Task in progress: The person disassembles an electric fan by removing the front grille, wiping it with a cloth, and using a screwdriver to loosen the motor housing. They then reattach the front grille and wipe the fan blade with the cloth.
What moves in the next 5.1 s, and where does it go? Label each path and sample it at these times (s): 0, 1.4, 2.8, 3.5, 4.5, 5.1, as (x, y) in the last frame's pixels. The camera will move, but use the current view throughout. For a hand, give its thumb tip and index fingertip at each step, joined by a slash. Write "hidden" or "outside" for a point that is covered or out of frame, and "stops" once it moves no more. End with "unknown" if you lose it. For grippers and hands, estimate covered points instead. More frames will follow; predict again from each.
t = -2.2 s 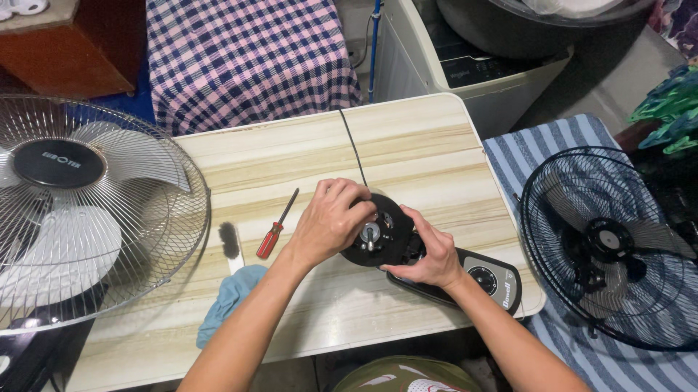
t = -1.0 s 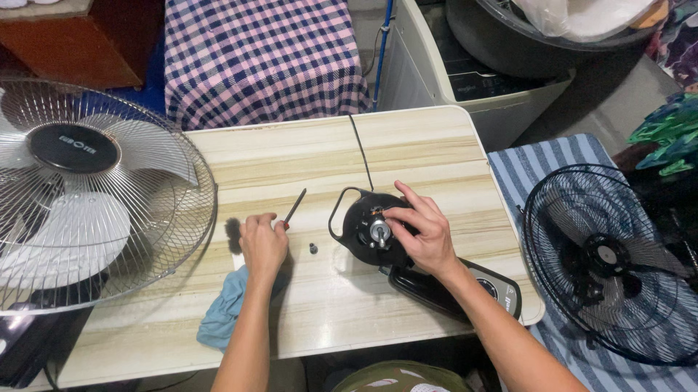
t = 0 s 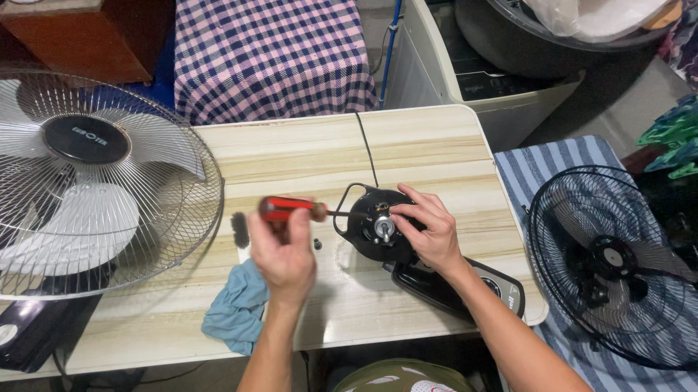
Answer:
black fan motor housing with base: (397, 242) (405, 246) (406, 250) (406, 256) (411, 265) (406, 252)
red-handled screwdriver: (311, 211) (391, 228) (394, 222) (402, 229) (401, 229) hidden
left hand: (303, 209)/(292, 201) (394, 238)/(376, 221) (398, 232)/(391, 221) (412, 237)/(395, 214) (406, 231)/(401, 212) (407, 229)/(398, 212)

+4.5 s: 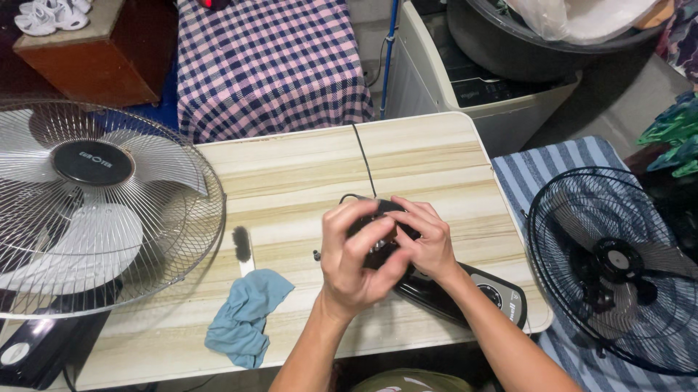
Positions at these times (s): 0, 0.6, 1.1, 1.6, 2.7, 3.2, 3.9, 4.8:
black fan motor housing with base: (406, 272) (400, 260) (412, 275) (410, 277) (408, 268) (400, 246) (401, 243) (406, 243)
red-handled screwdriver: (382, 237) hidden hidden (387, 231) (411, 245) (400, 250) hidden (411, 231)
left hand: (392, 239)/(384, 221) (391, 237)/(380, 221) (391, 238)/(381, 227) (393, 241)/(379, 225) (398, 242)/(379, 232) (387, 254)/(382, 237) (395, 250)/(384, 240) (379, 250)/(391, 240)
right hand: (393, 227)/(391, 212) (392, 226)/(390, 213) (395, 232)/(390, 214) (393, 229)/(390, 214) (393, 227)/(391, 214) (388, 265)/(401, 196) (386, 264)/(401, 196) (392, 250)/(403, 194)

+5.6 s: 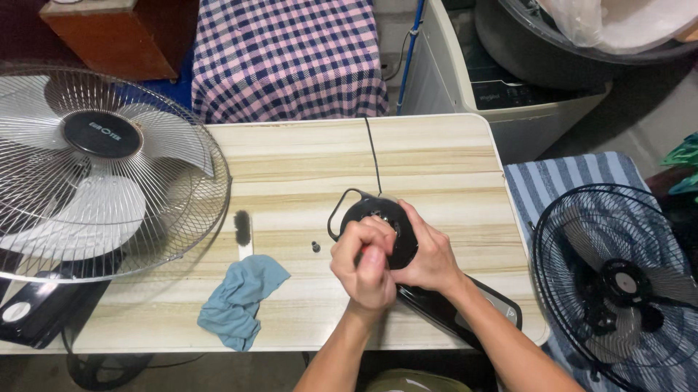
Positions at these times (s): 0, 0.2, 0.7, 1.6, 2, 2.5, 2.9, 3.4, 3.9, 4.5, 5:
black fan motor housing with base: (401, 246) (392, 222) (381, 245) (362, 241) (370, 228) (411, 230) (401, 223) (405, 217) (394, 200) (374, 217) (368, 234)
red-handled screwdriver: (389, 264) (392, 267) (262, 218) (288, 239) stops
small black oscillation knob: (315, 247) (315, 247) (315, 247) (315, 247) (315, 232) (356, 186) (378, 187) hidden hidden hidden hidden
left hand: (383, 246)/(383, 245) (417, 255)/(400, 252) (263, 217)/(253, 221) (306, 255)/(298, 235) (314, 234)/(309, 227) (341, 172)/(340, 165) (371, 194)/(367, 176) (398, 245)/(371, 158) (356, 219)/(336, 181) (334, 219)/(329, 205) (348, 231)/(342, 208)
right hand: (381, 264)/(404, 199) (393, 250)/(402, 194) (375, 271)/(409, 200) (373, 259)/(411, 208) (390, 250)/(422, 195) (456, 263)/(474, 189) (462, 262)/(472, 187) (477, 257)/(481, 213) (396, 216)/(456, 178) (374, 234)/(424, 196) (394, 255)/(419, 194)

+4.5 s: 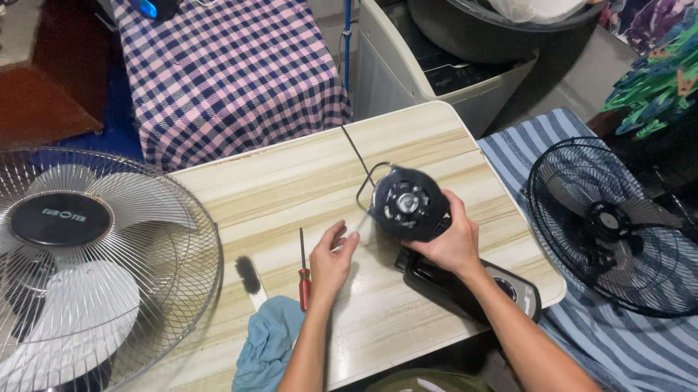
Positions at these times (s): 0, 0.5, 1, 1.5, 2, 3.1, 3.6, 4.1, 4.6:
black fan motor housing with base: (421, 223) (421, 242) (429, 241) (435, 239) (430, 238) (459, 241) stops
black wire fan grille with open hub: (609, 222) (609, 222) (609, 222) (609, 222) (609, 222) (649, 209) (656, 159) (456, 132) (307, 263)
black plastic grille lock nut: hidden hidden hidden (649, 242) (649, 242) (637, 244) (695, 200) (593, 293) (409, 302)
left hand: (355, 234)/(341, 221) (381, 243)/(365, 221) (383, 293)/(354, 220) (381, 261)/(365, 213) (390, 283)/(385, 283) (567, 227)/(556, 235) (538, 216)/(523, 214) (379, 307)/(321, 268) outside/(242, 382)
right hand: (405, 239)/(443, 190) (427, 255)/(439, 189) (429, 252)/(438, 217) (426, 248)/(440, 216) (453, 249)/(471, 211) (597, 258)/(610, 241) (638, 213)/(655, 182) (555, 298)/(569, 254) (406, 317)/(404, 282)

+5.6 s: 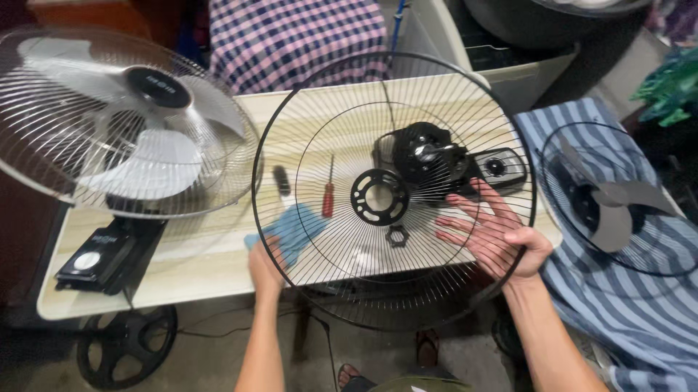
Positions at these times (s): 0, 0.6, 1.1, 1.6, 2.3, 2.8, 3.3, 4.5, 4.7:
black wire fan grille with open hub: (380, 197) (417, 206) (397, 236) (400, 235) (375, 249) (371, 259) (351, 286) (348, 302) (339, 265)
light blue cloth: (288, 234) (389, 203) (412, 231) (424, 266) (369, 231) (328, 240) (306, 232) (289, 239) (379, 265)
left hand: (264, 239)/(275, 237) (371, 215)/(352, 183) (431, 243)/(432, 211) (433, 280)/(440, 256) (363, 236)/(362, 223) (322, 227)/(306, 215) (297, 217)/(283, 212) (290, 234)/(283, 224) (386, 269)/(384, 260)
right hand: (515, 237)/(474, 183) (509, 240)/(465, 187) (482, 256)/(439, 211) (471, 255)/(428, 206) (464, 252)/(420, 211) (456, 264)/(415, 224) (430, 303)/(389, 248) (433, 285)/(391, 253) (428, 256)/(399, 233)

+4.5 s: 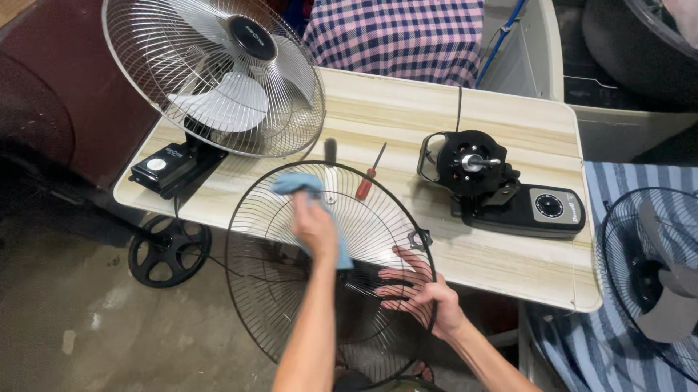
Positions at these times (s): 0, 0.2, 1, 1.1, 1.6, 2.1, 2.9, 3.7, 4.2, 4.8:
black wire fan grille with open hub: (330, 272) (329, 233) (327, 239) (321, 254) (256, 277) (235, 309) (303, 258) (325, 261) (322, 255) (323, 240)
light blue cloth: (311, 207) (384, 261) (271, 226) (269, 196) (239, 281) outside (320, 216) (373, 215) (384, 221) (369, 207)
left hand: (313, 203)/(310, 192) (388, 268)/(389, 258) (275, 229)/(260, 224) (287, 196)/(278, 191) (239, 268)/(214, 266) outside/(96, 383) (357, 227)/(353, 215) (391, 236)/(404, 222) (383, 231)/(387, 218) (376, 233)/(389, 218)
right hand: (423, 297)/(397, 254) (427, 267)/(406, 233) (433, 259)/(401, 219) (418, 266)/(388, 226) (322, 266)/(302, 259) (315, 222)/(318, 249) (413, 232)/(411, 261) (428, 228)/(428, 259) (429, 235)/(425, 257) (442, 236)/(431, 267)

